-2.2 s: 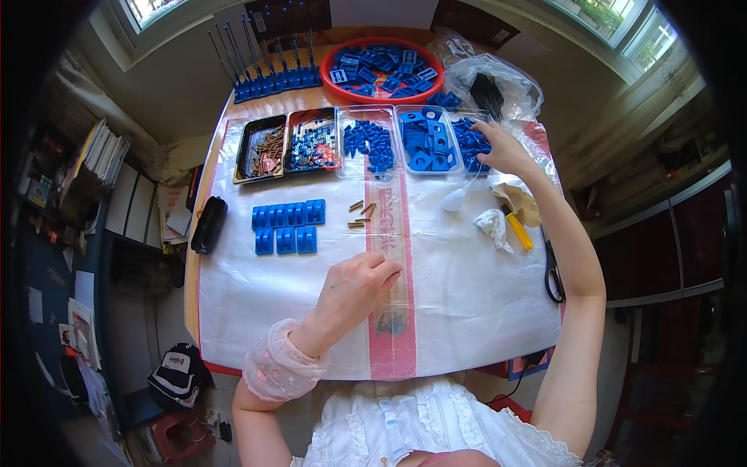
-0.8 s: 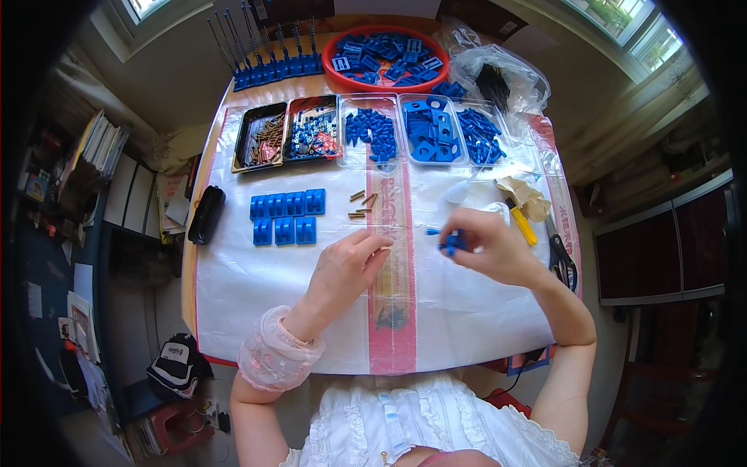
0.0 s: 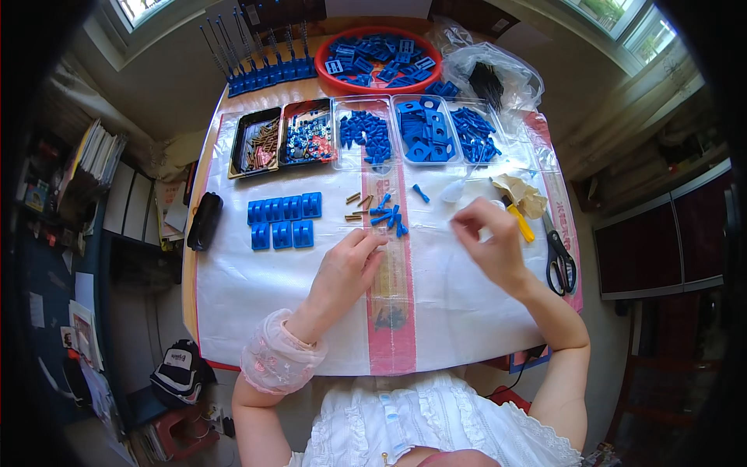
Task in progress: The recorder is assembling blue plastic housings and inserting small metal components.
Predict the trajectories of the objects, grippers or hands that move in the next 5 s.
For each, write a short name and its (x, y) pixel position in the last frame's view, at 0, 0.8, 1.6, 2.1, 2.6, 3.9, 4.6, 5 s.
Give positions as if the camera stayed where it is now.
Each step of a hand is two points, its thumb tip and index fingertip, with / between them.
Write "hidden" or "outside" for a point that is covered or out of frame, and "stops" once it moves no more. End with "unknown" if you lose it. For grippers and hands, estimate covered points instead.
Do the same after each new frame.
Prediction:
small white squeeze bottle: (453, 191) (462, 186) (420, 133) (417, 133) (412, 133) (408, 138) stops
single blue plastic peg: (420, 193) (420, 193) (420, 193) (420, 193) (420, 193) (423, 189) (405, 223) (409, 223)
right hand: (455, 226)/(458, 221) (459, 190)/(470, 187) (416, 139)/(430, 137) (413, 138)/(428, 137) (406, 139)/(424, 139) (427, 192)/(437, 188) (400, 229)/(414, 222) (421, 210)/(432, 207)

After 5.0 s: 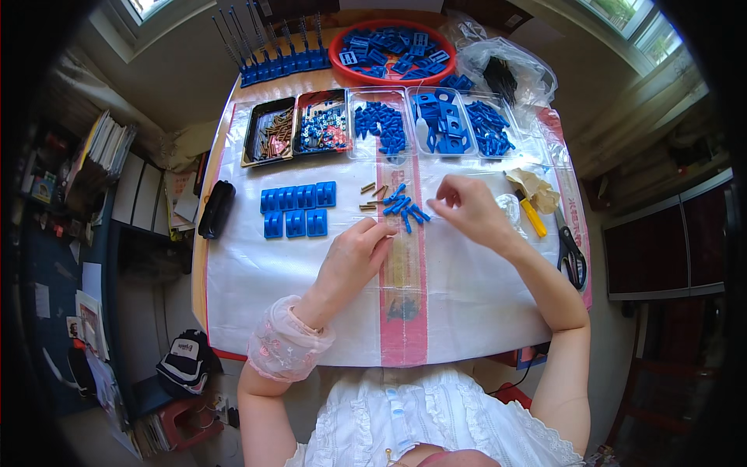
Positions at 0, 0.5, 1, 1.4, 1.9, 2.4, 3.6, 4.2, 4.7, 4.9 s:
blue plastic housing: (326, 194) (326, 194) (326, 194) (326, 194) (326, 194) (326, 194) (392, 250) (391, 248) (387, 244) (385, 244)
left hand: (388, 242)/(395, 230) (389, 240)/(390, 211) (390, 239)/(391, 209) (377, 227)/(381, 212) (304, 218)/(296, 210) (324, 232)/(310, 215) (386, 261)/(392, 230) (397, 252)/(384, 232) (390, 253)/(380, 233) (387, 257)/(379, 234)
right hand: (435, 202)/(446, 199) (421, 215)/(424, 199) (418, 215)/(420, 202) (433, 231)/(432, 218) (432, 245)/(430, 234) (433, 246)/(431, 237) (436, 240)/(432, 231) (435, 241)/(430, 233) (444, 234)/(446, 230) (442, 233)/(447, 234)

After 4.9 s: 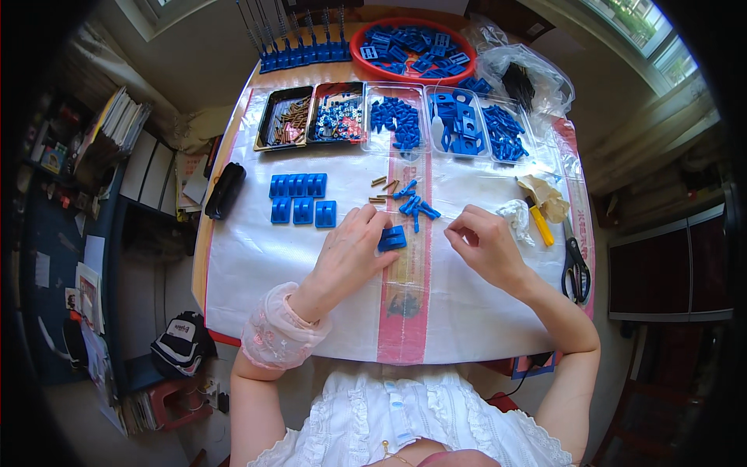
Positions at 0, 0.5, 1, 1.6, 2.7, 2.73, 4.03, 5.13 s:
blue plastic housing: (392, 238) (395, 241) (396, 238) (392, 237) (392, 237) (392, 237) (393, 236) (402, 211)
blue plastic peg: (416, 223) (418, 221) (405, 215) (398, 229) (400, 232) (400, 232) (400, 231) (419, 201)
left hand: (392, 252)/(386, 228) (393, 253)/(390, 229) (394, 251)/(392, 228) (394, 250)/(393, 229) (392, 249)/(393, 229) (392, 249)/(393, 229) (393, 247)/(395, 225) (394, 208)/(406, 199)
right hand: (449, 232)/(455, 233) (420, 225)/(430, 224) (403, 224)/(403, 220) (403, 237)/(399, 229) (402, 239)/(405, 236) (402, 239)/(405, 236) (399, 239)/(401, 231) (417, 207)/(410, 197)

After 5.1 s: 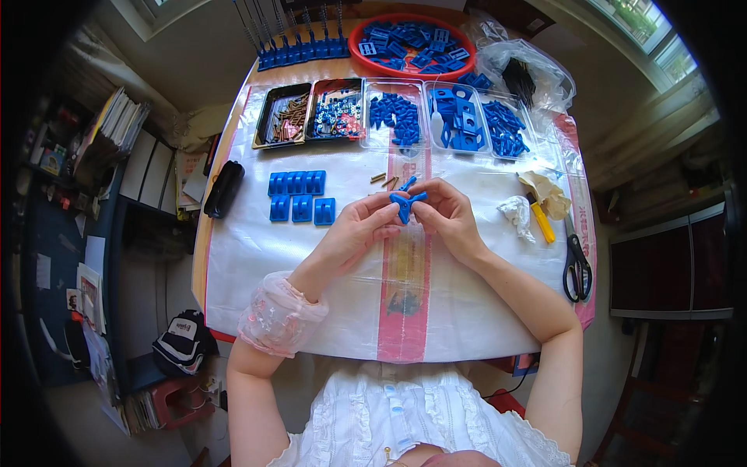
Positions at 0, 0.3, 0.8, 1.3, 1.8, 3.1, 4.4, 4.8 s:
left hand: (393, 205)/(405, 196) (395, 206)/(410, 195) (397, 211)/(412, 194) (397, 210)/(412, 199) (401, 215)/(415, 201) (402, 209)/(416, 197) (398, 213)/(415, 208) (399, 213)/(416, 207)

